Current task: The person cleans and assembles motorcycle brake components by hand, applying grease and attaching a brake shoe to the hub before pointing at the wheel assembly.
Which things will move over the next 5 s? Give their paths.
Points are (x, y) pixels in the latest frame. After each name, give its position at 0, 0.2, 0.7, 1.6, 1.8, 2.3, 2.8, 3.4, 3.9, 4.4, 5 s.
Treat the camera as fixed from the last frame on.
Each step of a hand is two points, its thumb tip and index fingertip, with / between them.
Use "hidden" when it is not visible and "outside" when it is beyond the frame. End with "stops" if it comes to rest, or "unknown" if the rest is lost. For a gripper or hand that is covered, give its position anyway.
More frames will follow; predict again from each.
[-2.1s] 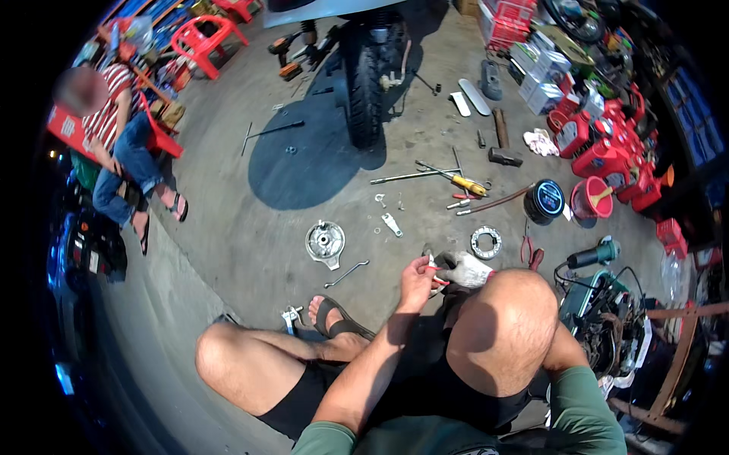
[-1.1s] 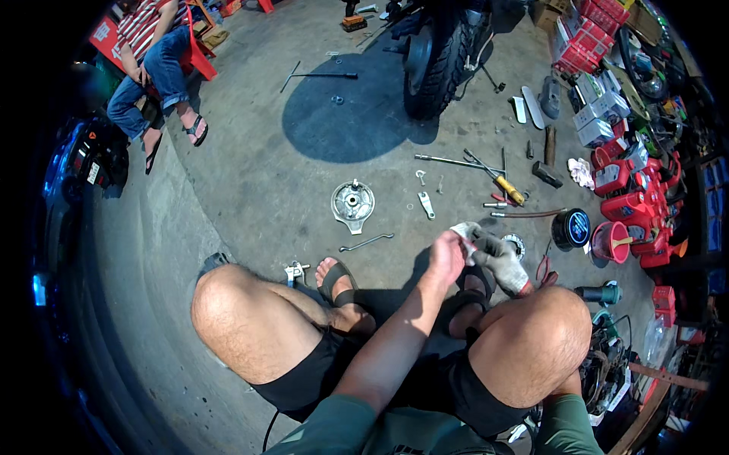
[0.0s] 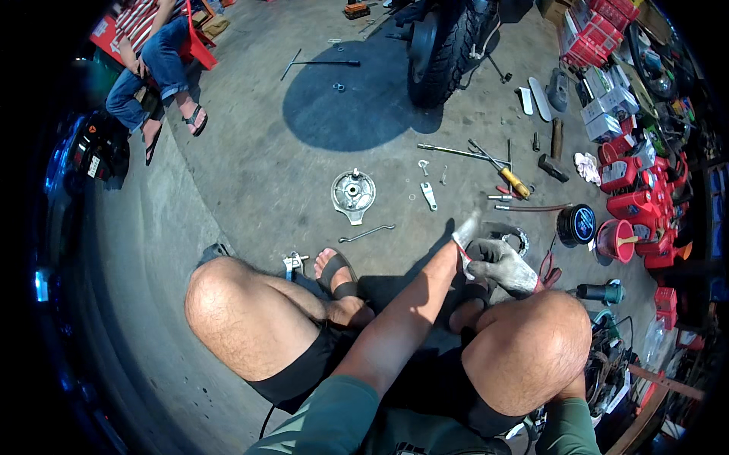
round silver drum brake backing plate: (353, 192) (353, 192) (353, 192) (361, 193) (420, 186) (510, 228) (495, 240) (466, 256) (470, 260) (455, 256) (462, 260)
left hand: (489, 195)/(511, 215) (462, 183)/(493, 196) (479, 215)/(469, 214) (361, 195)/(336, 187) (417, 189)/(391, 169) (489, 197)/(484, 190) (460, 189)/(496, 201) (447, 200)/(493, 224) (445, 201)/(492, 226) (464, 229)/(489, 238) (464, 233)/(490, 245)
right hand: (470, 271)/(467, 265) (466, 265)/(464, 263) (470, 270)/(466, 267) (480, 250)/(469, 249) (484, 233)/(483, 227) (519, 235)/(516, 218) (519, 233)/(511, 221) (522, 231)/(518, 227) (512, 243)/(513, 238) (510, 240)/(510, 235) (499, 233)/(503, 230)

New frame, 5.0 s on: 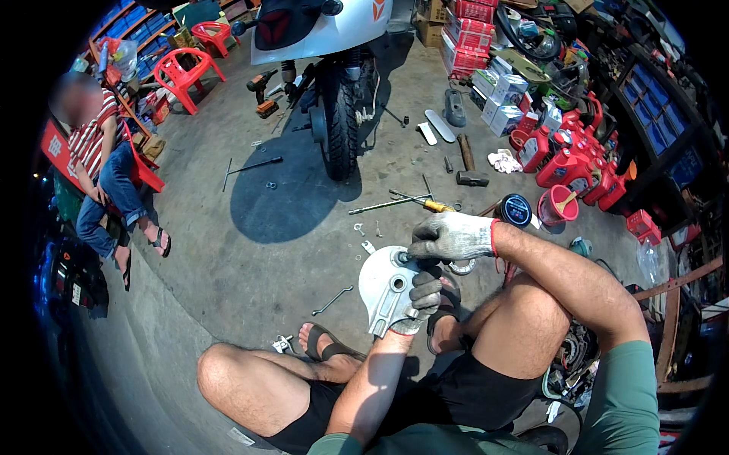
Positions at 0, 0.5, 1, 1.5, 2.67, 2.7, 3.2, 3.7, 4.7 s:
right hand: (413, 252)/(422, 249) (411, 262)/(421, 252) (423, 266)/(425, 252) (423, 262)/(426, 252) (420, 252)/(416, 242) (418, 253)/(414, 241) (419, 249)/(418, 238) (412, 256)/(400, 243) (404, 265)/(397, 250)

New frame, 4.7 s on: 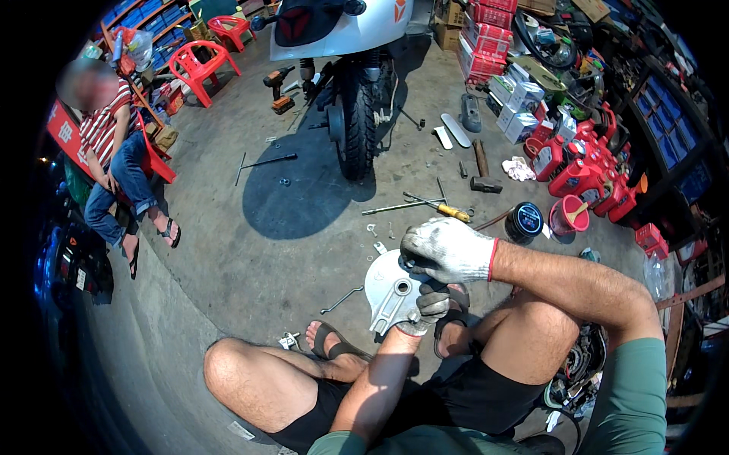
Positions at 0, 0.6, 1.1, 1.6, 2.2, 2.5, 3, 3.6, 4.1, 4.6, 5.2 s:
round silver drum brake backing plate: (395, 287) (395, 287) (387, 285) (397, 285) (391, 286) (390, 285) (401, 276) (444, 267) (435, 266) (429, 271) (395, 284)
left hand: (403, 266)/(423, 262) (407, 263)/(423, 262) (398, 267)/(416, 270) (402, 265)/(422, 263) (399, 266)/(419, 272) (402, 267)/(417, 272) (400, 256)/(428, 253) (403, 244)/(434, 246) (391, 243)/(436, 240) (389, 241)/(437, 241) (401, 265)/(422, 273)
right hand: (418, 268)/(413, 253) (416, 269)/(409, 249) (427, 252)/(424, 238) (416, 262)/(419, 251) (426, 249)/(427, 232) (425, 251)/(425, 234) (433, 251)/(436, 237) (450, 245)/(445, 232) (447, 247)/(444, 237) (444, 249)/(446, 246) (444, 244)/(450, 247)

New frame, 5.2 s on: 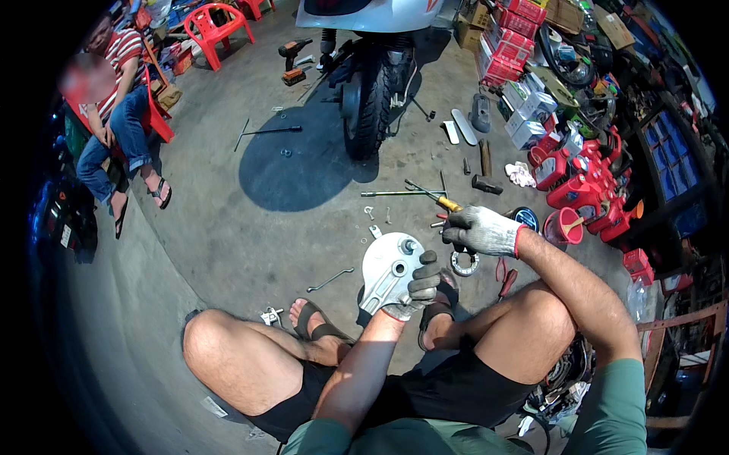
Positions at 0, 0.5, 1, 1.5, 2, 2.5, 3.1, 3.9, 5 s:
round silver drum brake backing plate: (393, 268) (389, 272) (393, 275) (388, 272) (386, 271) (386, 272) (386, 273) (386, 270) (436, 254)
left hand: (401, 251)/(422, 261) (402, 257)/(417, 265) (406, 254)/(422, 259) (409, 258)/(415, 266) (407, 257)/(412, 264) (403, 255)/(411, 263) (407, 257)/(413, 264) (401, 253)/(414, 263) (394, 228)/(431, 228)
right hand: (448, 235)/(452, 239) (445, 239)/(450, 238) (418, 257)/(427, 249) (440, 234)/(449, 231) (440, 234)/(449, 232) (441, 235)/(450, 232) (443, 236)/(448, 232) (443, 236)/(447, 230) (447, 232)/(442, 223)

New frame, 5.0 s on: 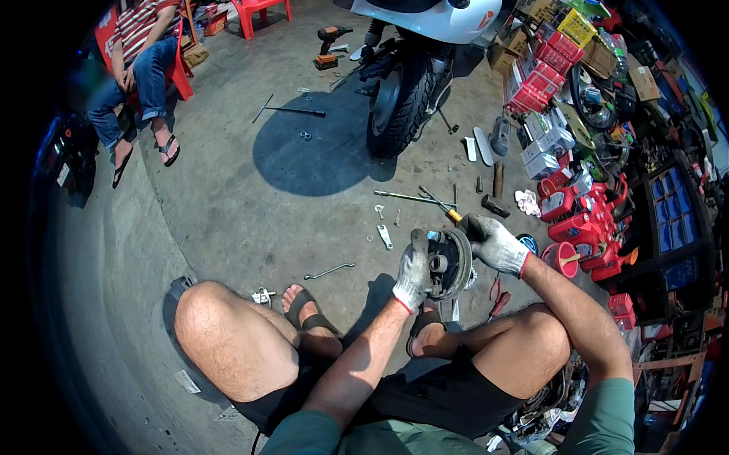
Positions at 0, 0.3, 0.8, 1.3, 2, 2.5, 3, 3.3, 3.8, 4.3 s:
round silver drum brake backing plate: (448, 264) (446, 263) (444, 265) (419, 265) (395, 269) (404, 271) (400, 271) (402, 271) (410, 268) (435, 269)
left hand: (413, 231)/(446, 238) (410, 229)/(446, 237) (414, 231)/(448, 243) (403, 231)/(437, 248) (417, 258)/(422, 265) (420, 255)/(435, 266) (428, 261)/(429, 268) (418, 258)/(432, 266) (413, 242)/(437, 257) (411, 238)/(422, 244)
right hand: (462, 244)/(459, 235) (459, 242)/(458, 245) (457, 239)/(455, 244) (458, 234)/(456, 245) (455, 248)/(456, 249) (436, 248)/(449, 250) (455, 230)/(461, 233) (447, 238)/(456, 241) (459, 238)/(465, 240) (458, 237)/(460, 240)

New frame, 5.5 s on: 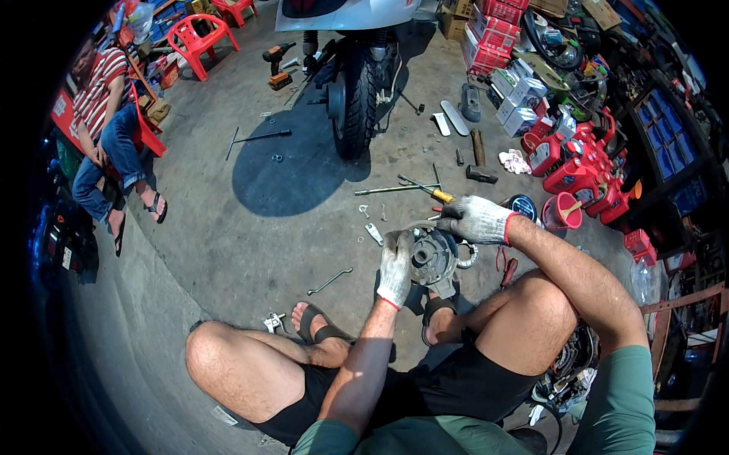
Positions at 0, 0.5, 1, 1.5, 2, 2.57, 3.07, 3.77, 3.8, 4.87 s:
round silver drum brake backing plate: (431, 256) (430, 256) (431, 255) (432, 255) (432, 253) (428, 246) (399, 257) (394, 262) (390, 262) (382, 250)
left hand: (406, 238)/(407, 234) (406, 232)/(410, 234) (405, 233)/(411, 234) (410, 231)/(413, 233) (409, 231)/(413, 231) (410, 244)/(408, 229) (392, 257)/(384, 247) (382, 267)/(375, 258) (381, 265)/(375, 256) (371, 243)/(366, 233)
right hand: (442, 224)/(448, 226) (441, 225)/(447, 226) (442, 224)/(451, 226) (444, 223)/(451, 224) (444, 222)/(451, 220) (454, 221)/(459, 223) (462, 219)/(468, 225) (472, 207)/(472, 208) (470, 207)/(470, 207) (434, 253)/(429, 253)

